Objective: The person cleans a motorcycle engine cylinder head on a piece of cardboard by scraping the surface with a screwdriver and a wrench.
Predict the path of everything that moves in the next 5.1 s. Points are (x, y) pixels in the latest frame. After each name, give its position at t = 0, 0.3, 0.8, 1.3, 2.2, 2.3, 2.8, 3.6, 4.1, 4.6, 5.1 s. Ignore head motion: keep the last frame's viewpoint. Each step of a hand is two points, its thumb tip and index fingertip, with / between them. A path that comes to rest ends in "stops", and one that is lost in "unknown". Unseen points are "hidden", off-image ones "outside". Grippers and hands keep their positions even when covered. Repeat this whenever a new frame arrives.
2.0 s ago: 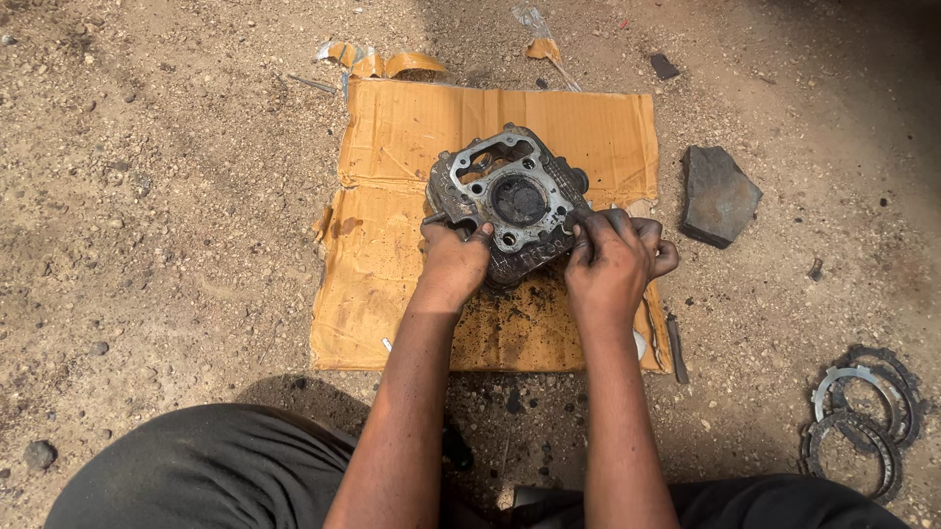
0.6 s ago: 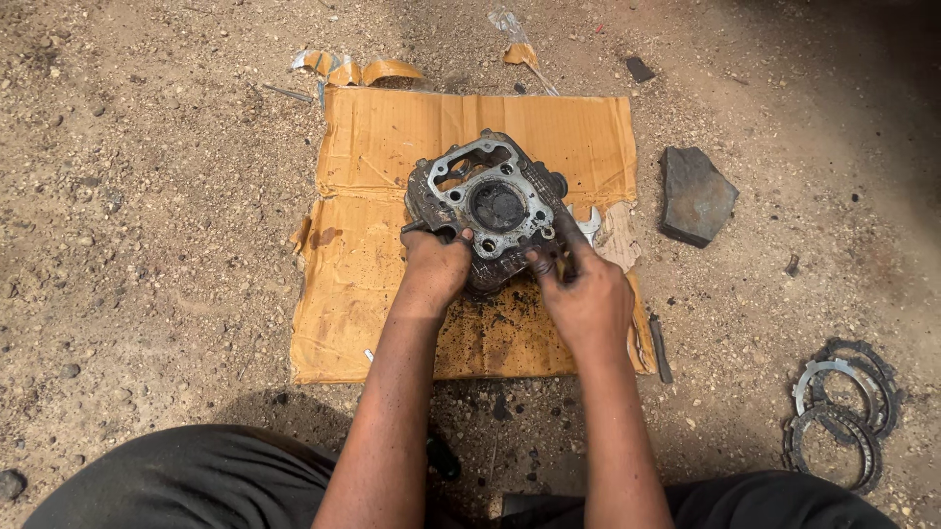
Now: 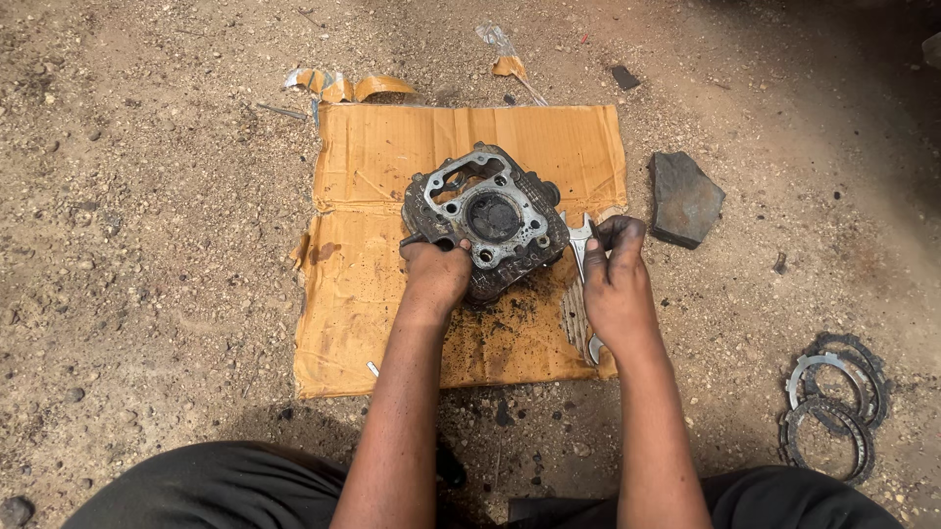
motorcycle engine cylinder head: (482, 220) (480, 215) (462, 226) (473, 217) (473, 221) (474, 222) (476, 220) (468, 211) (477, 203) (474, 223) (475, 229)
green-handled screwdriver: (444, 461) (444, 461) (444, 461) (443, 433) (639, 281) (623, 283) (598, 256) (654, 268) (576, 292) (542, 289) (571, 284)
flat metal scraper blade: (595, 231) (602, 246) (615, 296) stops
left hand: (465, 245)/(413, 252) (461, 240)/(407, 250) (399, 218)/(365, 230) (413, 206)/(398, 222) (420, 212)/(401, 226) (419, 213)/(400, 228) (423, 215)/(397, 224) (413, 212)/(372, 214) (541, 208)/(549, 217) (423, 208)/(386, 222) (433, 227)/(408, 248)
right hand: (592, 237)/(600, 229) (620, 258)/(604, 239) (635, 328)/(656, 324) (443, 453)/(442, 419) (629, 299)/(619, 265) (610, 299)/(602, 270) (616, 256)/(630, 271) (642, 268)/(634, 243) (581, 320)/(577, 287) (554, 316)/(541, 290) (571, 309)/(558, 287)

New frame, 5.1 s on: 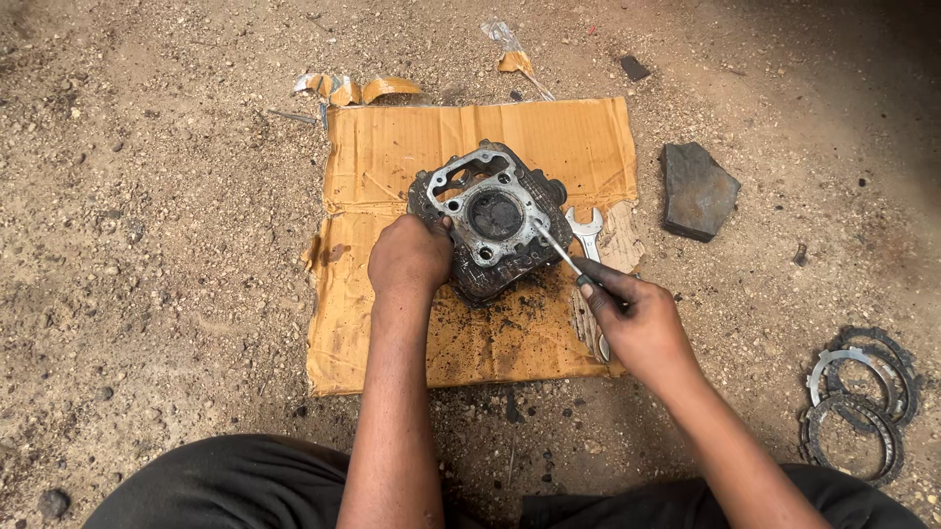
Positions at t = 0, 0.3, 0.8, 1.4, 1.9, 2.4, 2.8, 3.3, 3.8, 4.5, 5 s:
motorcycle engine cylinder head: (488, 222) (486, 222) (488, 221) (487, 217) (554, 182) (531, 187) (503, 181) (553, 140) (513, 218) (500, 234) (500, 223)
green-handled screwdriver: (579, 275) (582, 279) (568, 295) (731, 315) stops
left hand: (446, 220)/(422, 242) (444, 219)/(418, 243) (444, 214)/(418, 238) (453, 206)/(437, 233) (509, 209)/(467, 141) (491, 204)/(463, 158) (487, 231)/(434, 147) (508, 211)/(455, 108) (490, 226)/(439, 165) (431, 176)/(409, 204) (401, 168)/(396, 198)
right hand: (584, 302)/(572, 279) (586, 299)/(571, 268) (575, 317)/(559, 290) (599, 259)/(609, 227) (622, 229)/(667, 192) (582, 213)/(636, 191) (565, 236)/(623, 173) (592, 228)/(677, 171) (539, 259)/(607, 222) (577, 224)/(573, 208) (568, 238)/(580, 194)

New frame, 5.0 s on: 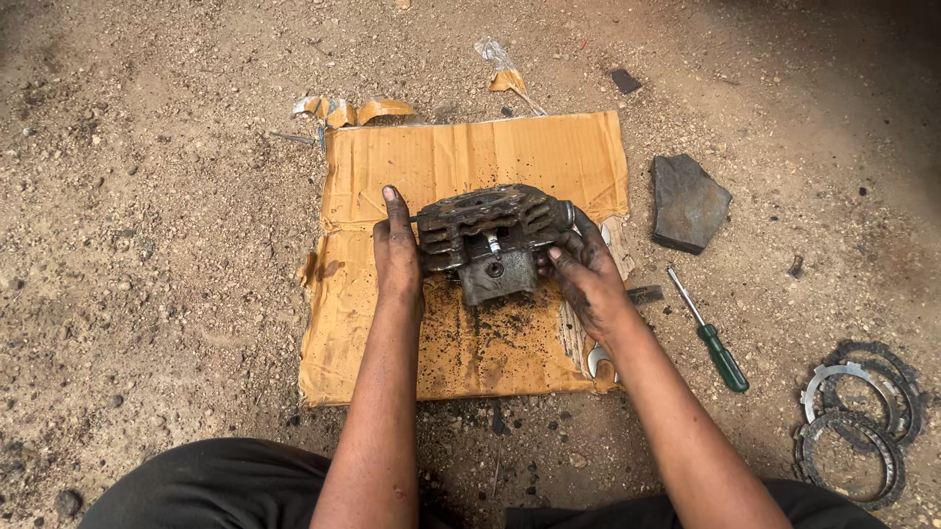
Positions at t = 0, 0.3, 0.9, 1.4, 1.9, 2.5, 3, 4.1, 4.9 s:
motorcycle engine cylinder head: (491, 241) (492, 235) (485, 236) (496, 229) (486, 233) (480, 227) (490, 238) (488, 232) (476, 227)
flat metal scraper blade: (644, 295) (644, 295) (644, 295) (645, 303) (562, 257) (484, 268) (481, 291) (485, 270) (462, 273)
left hand: (389, 191)/(393, 218) (389, 183)/(392, 209) (480, 298)/(459, 222) (475, 288)/(451, 218) (430, 279)/(446, 210) (435, 286)/(444, 209) (446, 291)/(452, 207) (452, 288)/(448, 208) (448, 288)/(441, 208)
right hand: (557, 256)/(572, 211) (540, 255)/(573, 196) (585, 231)/(590, 214) (658, 313)/(632, 266) (557, 267)/(548, 261) (482, 270)/(472, 280) (481, 284)/(471, 299) (492, 270)/(480, 285) (477, 257)/(465, 257)

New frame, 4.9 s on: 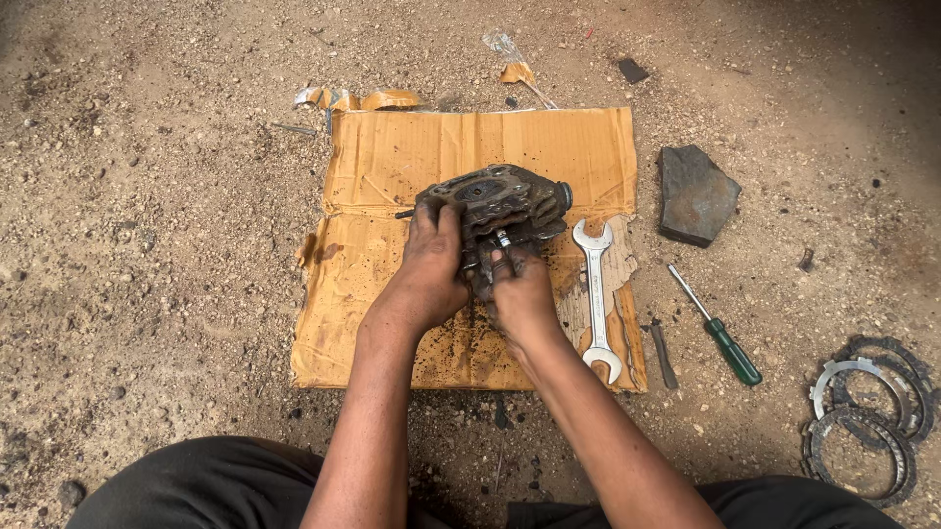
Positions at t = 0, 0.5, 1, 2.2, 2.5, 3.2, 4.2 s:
left hand: (464, 280)/(458, 200) (472, 281)/(458, 199) (474, 281)/(462, 199) (475, 285)/(466, 198) (487, 289)/(462, 196) (478, 283)/(467, 196) (484, 267)/(468, 188)
right hand: (492, 250)/(481, 250) (516, 265)/(517, 255) (493, 260)/(478, 268) (504, 298)/(497, 254) (519, 293)/(499, 254) (516, 301)/(496, 245) (524, 284)/(509, 245)

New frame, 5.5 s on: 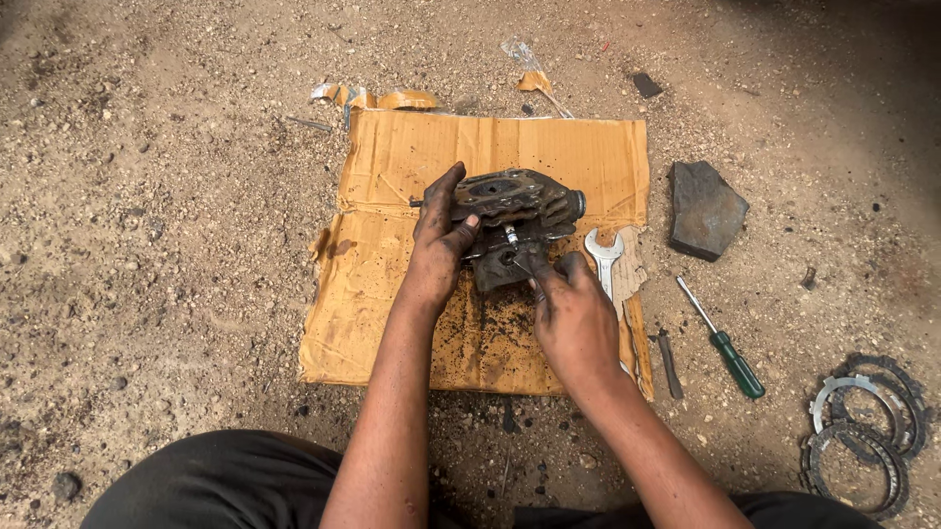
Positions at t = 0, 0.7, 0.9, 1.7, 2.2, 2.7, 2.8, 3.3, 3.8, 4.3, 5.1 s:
green-handled screwdriver: (720, 341) (700, 318) (712, 336) (567, 270) (573, 284) (560, 280) (554, 277) (549, 278) (555, 271) (551, 270) (523, 325)
flat metal scraper blade: (525, 266) (490, 338) stops
right hand: (552, 311)/(538, 267) (704, 352)/(718, 333) (724, 362)/(738, 341) (631, 294)/(604, 288) (607, 329)/(593, 308) (616, 323)/(588, 299) (612, 322)/(596, 313) (603, 346)/(579, 304) (604, 321)/(586, 304) (595, 305)/(588, 307) (519, 298)/(519, 307)

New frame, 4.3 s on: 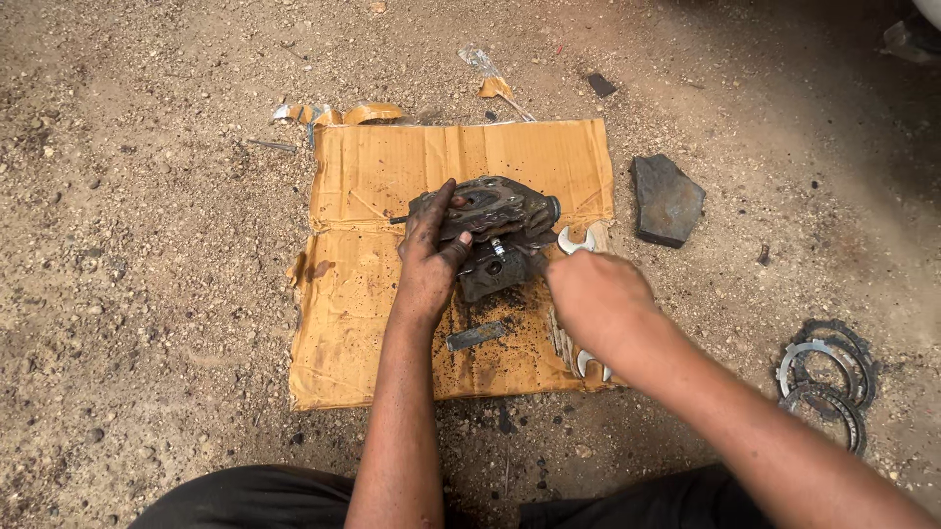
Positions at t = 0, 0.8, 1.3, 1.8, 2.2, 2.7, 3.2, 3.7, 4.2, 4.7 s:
motorcycle engine cylinder head: (487, 232) (492, 232) (491, 234) (509, 252) (513, 237) (519, 253) (511, 246) (518, 247) (514, 234) (515, 244)
green-handled screwdriver: (541, 264) (517, 316) (478, 285) (488, 297) (548, 289) (521, 314) (551, 317) (533, 293) (502, 296) (580, 297)
left hand: (470, 240)/(453, 183) (473, 243)/(454, 186) (465, 226)/(457, 174) (499, 246)/(479, 197) (541, 250)/(483, 234) (536, 259)/(463, 192) (528, 242)/(471, 233) (526, 238)/(481, 229) (525, 231)/(478, 222) (528, 235)/(485, 215)
right hand: (582, 295)/(574, 297) (507, 295)/(508, 304) (464, 288)/(456, 294) (472, 302)/(477, 289) (538, 295)/(548, 272) (511, 311)/(538, 284) (540, 349)/(553, 313) (524, 308)/(536, 284) (478, 314)/(502, 287) (586, 321)/(586, 294)

